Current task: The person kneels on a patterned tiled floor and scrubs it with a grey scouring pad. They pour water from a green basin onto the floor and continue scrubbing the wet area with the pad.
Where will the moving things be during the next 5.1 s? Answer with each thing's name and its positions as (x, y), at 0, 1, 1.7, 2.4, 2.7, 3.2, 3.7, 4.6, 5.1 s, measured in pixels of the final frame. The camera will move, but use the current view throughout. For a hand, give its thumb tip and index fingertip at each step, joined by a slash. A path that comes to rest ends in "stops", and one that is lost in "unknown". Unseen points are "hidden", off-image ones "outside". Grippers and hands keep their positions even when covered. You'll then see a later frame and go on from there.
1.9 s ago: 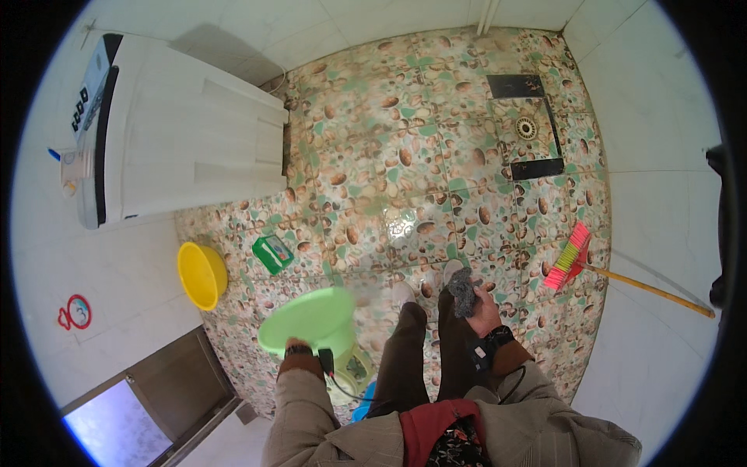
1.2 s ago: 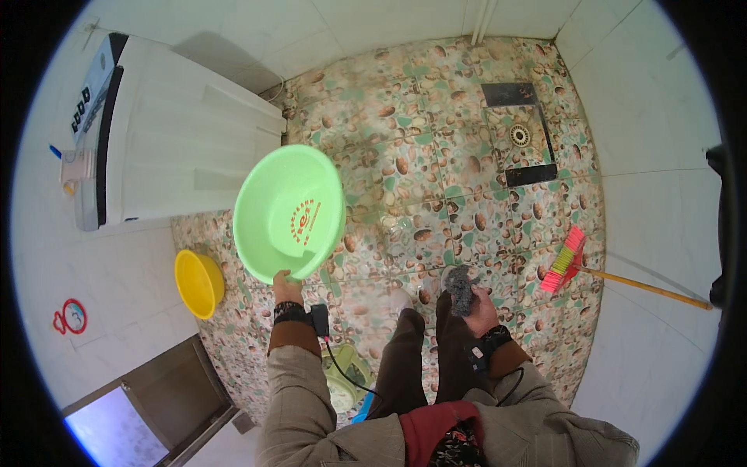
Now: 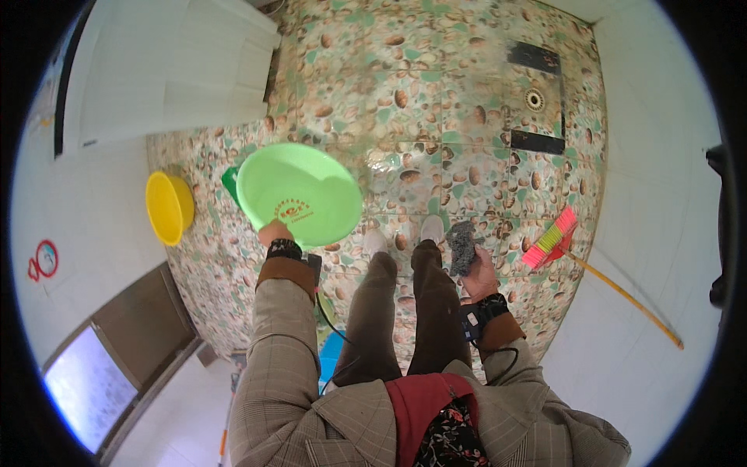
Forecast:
green plastic basin: (299, 195) (288, 249) (280, 249) stops
grey scouring pad: (461, 248) (401, 223) (354, 197) (272, 174) (295, 154) (300, 120) (282, 117) (353, 69) (319, 71)
left hand: (279, 225)/(280, 227) (320, 257)/(319, 257) (361, 202)/(362, 200) (281, 179)/(277, 179) (302, 154)/(291, 162) (314, 118)/(297, 125) (290, 117)/(278, 118) (348, 75)/(346, 67) (325, 83)/(316, 76)
right hand: (477, 247)/(467, 236) (414, 219)/(405, 212) (438, 212)/(428, 206) (422, 164)/(416, 167) (417, 142)/(411, 142) (416, 125)/(411, 124) (412, 122)/(408, 121) (400, 119)/(397, 117) (401, 119)/(399, 118)

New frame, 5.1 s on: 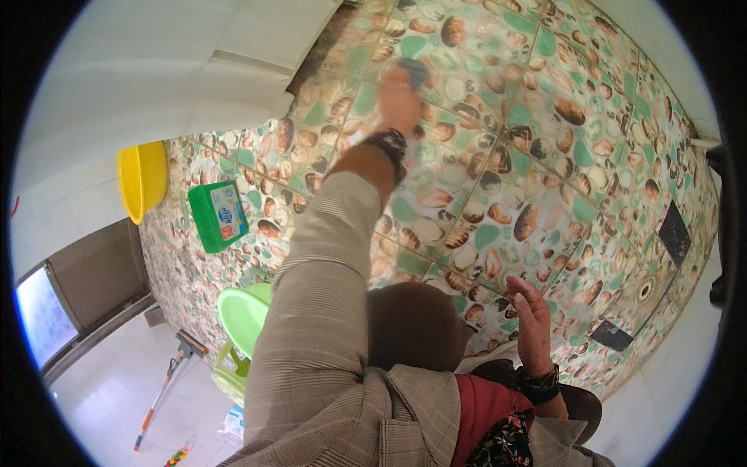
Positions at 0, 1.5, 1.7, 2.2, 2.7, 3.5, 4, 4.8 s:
grey scouring pad: (411, 74) (485, 107) (529, 202) (461, 152) (307, 138) (284, 169) (394, 167) (399, 132)
left hand: (410, 100)/(401, 80) (477, 124)/(480, 100) (514, 196)/(533, 190) (439, 163)/(448, 139) (332, 148)/(302, 140) (305, 175)/(285, 173) (388, 188)/(388, 169) (395, 155)/(396, 146)
right hand: (519, 297)/(513, 280) (534, 325)/(531, 307) (527, 327)/(524, 307) (530, 317)/(526, 299) (528, 312)/(523, 296) (521, 304)/(515, 288) (515, 301)/(509, 282) (509, 305)/(503, 286)

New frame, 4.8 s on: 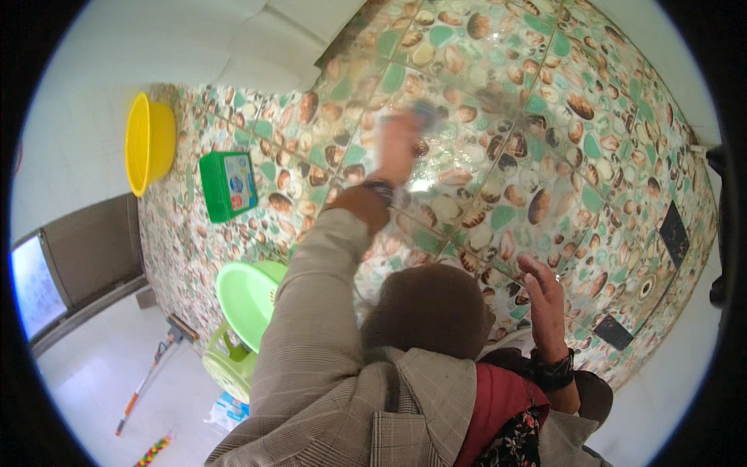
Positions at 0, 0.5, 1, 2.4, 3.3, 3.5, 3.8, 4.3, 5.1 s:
grey scouring pad: (421, 114) (505, 105) (358, 61) (385, 54) (467, 111) (540, 187) (309, 153) (333, 149) (343, 181)
left hand: (416, 135)/(417, 127) (488, 121)/(500, 111) (371, 83)/(357, 72) (403, 79)/(382, 55) (464, 138)/(469, 117) (523, 178)/(537, 169) (344, 165)/(328, 151) (346, 166)/(331, 150) (342, 205)/(336, 183)
right hand: (529, 278)/(522, 260) (525, 282)/(521, 263) (536, 283)/(529, 269) (536, 283)/(531, 270) (538, 294)/(533, 276) (542, 295)/(538, 278) (547, 292)/(541, 275) (539, 280)/(532, 265) (526, 275)/(518, 261)

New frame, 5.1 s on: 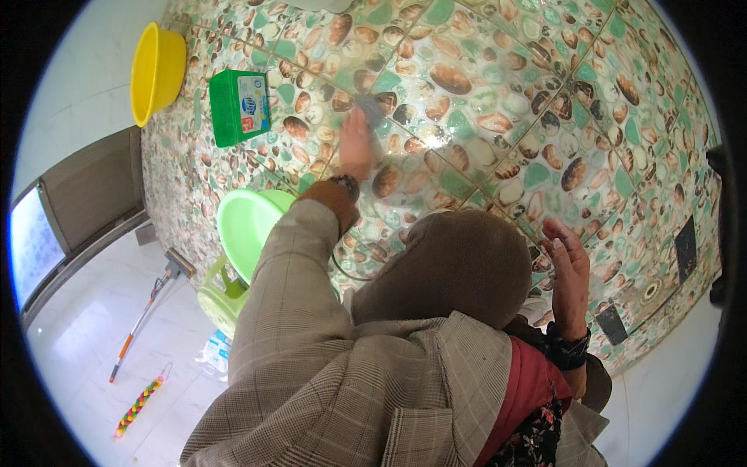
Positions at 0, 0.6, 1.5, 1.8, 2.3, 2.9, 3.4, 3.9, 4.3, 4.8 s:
grey scouring pad: (368, 111) (349, 87) (354, 59) (357, 23) (409, 9) (488, 22) (528, 45) (501, 0) (574, 124) (589, 149)
left hand: (364, 136)/(360, 112) (351, 107)/(342, 86) (362, 82)/(356, 66) (381, 46)/(366, 30) (415, 39)/(409, 16) (474, 35)/(481, 28) (507, 53)/(518, 44) (491, 22)/(496, 3) (526, 107)/(532, 66) (449, 101)/(460, 75)
right hand: (559, 242)/(552, 225) (555, 241)/(547, 223) (560, 245)/(552, 228) (558, 251)/(552, 234) (557, 251)/(552, 235) (559, 252)/(554, 236) (558, 245)/(551, 231) (559, 263)/(556, 248) (570, 173)/(587, 163) (576, 170)/(583, 163)

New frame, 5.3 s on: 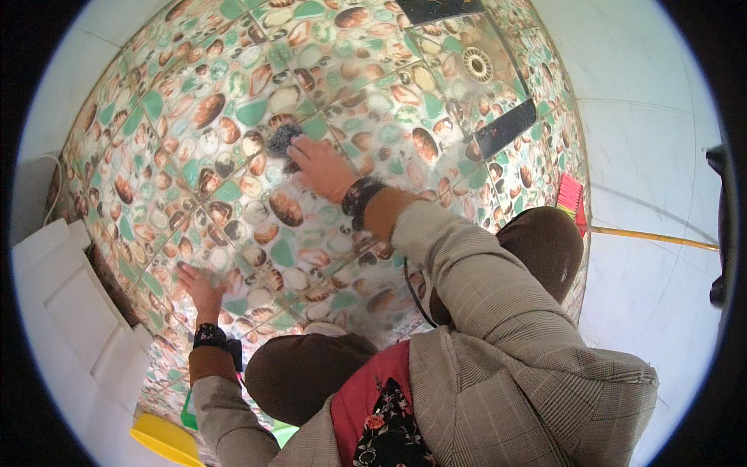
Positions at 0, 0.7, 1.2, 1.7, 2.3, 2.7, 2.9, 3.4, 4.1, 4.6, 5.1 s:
grey scouring pad: (284, 139) (448, 126) (467, 155) (489, 187) (276, 270) (232, 231) (211, 228) (198, 209) (255, 121) (326, 114) (319, 98)
left hand: (229, 292)/(183, 264) (220, 286)/(181, 262) (215, 281)/(175, 258) (207, 280)/(174, 257) (234, 311)/(193, 310) (252, 326)/(211, 333) (253, 329)/(212, 333) (255, 328)/(215, 335) (254, 327)/(210, 332) (251, 327)/(211, 331) (248, 334)/(207, 334)
right hand: (300, 169)/(298, 145) (432, 142)/(441, 127) (446, 166)/(451, 163) (466, 185)/(471, 188) (308, 280)/(291, 273) (264, 232)/(250, 227) (239, 235)/(222, 230) (227, 213)/(212, 208) (260, 149)/(256, 134) (324, 144)/(326, 123) (324, 127)/(322, 104)

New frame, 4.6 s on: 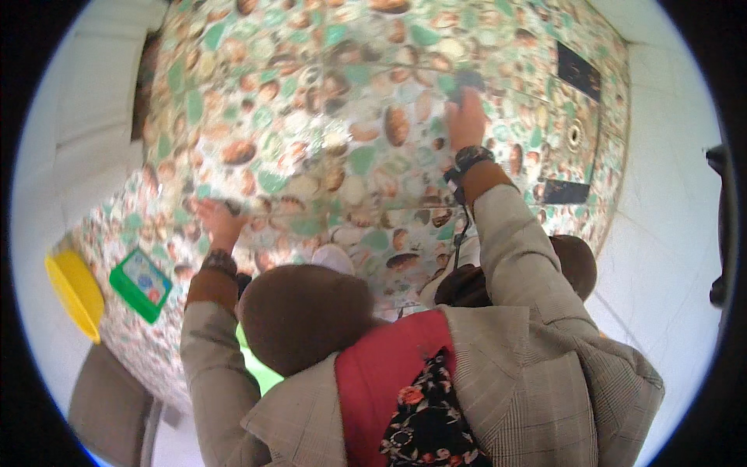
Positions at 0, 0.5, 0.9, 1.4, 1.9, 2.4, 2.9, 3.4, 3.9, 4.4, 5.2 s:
grey scouring pad: (468, 84) (467, 69) (367, 45) (383, 37) (366, 24) (318, 31) (338, 32) (339, 69) (390, 89) (370, 122) (311, 146)
left hand: (248, 219)/(205, 198) (237, 225)/(196, 199) (234, 224)/(191, 203) (248, 228)/(207, 204) (255, 221)/(207, 202) (257, 218)/(210, 201) (256, 219)/(209, 200) (252, 217)/(205, 197) (250, 216)/(203, 195) (252, 212)/(203, 192) (319, 188)/(292, 154)
right hand: (450, 104)/(462, 90) (455, 92)/(466, 75) (366, 76)/(367, 66) (369, 66)/(377, 49) (353, 54)/(356, 40) (316, 62)/(315, 47) (330, 69)/(328, 55) (345, 106)/(339, 89) (391, 120)/(386, 106) (378, 151)/(371, 134) (322, 156)/(315, 134)

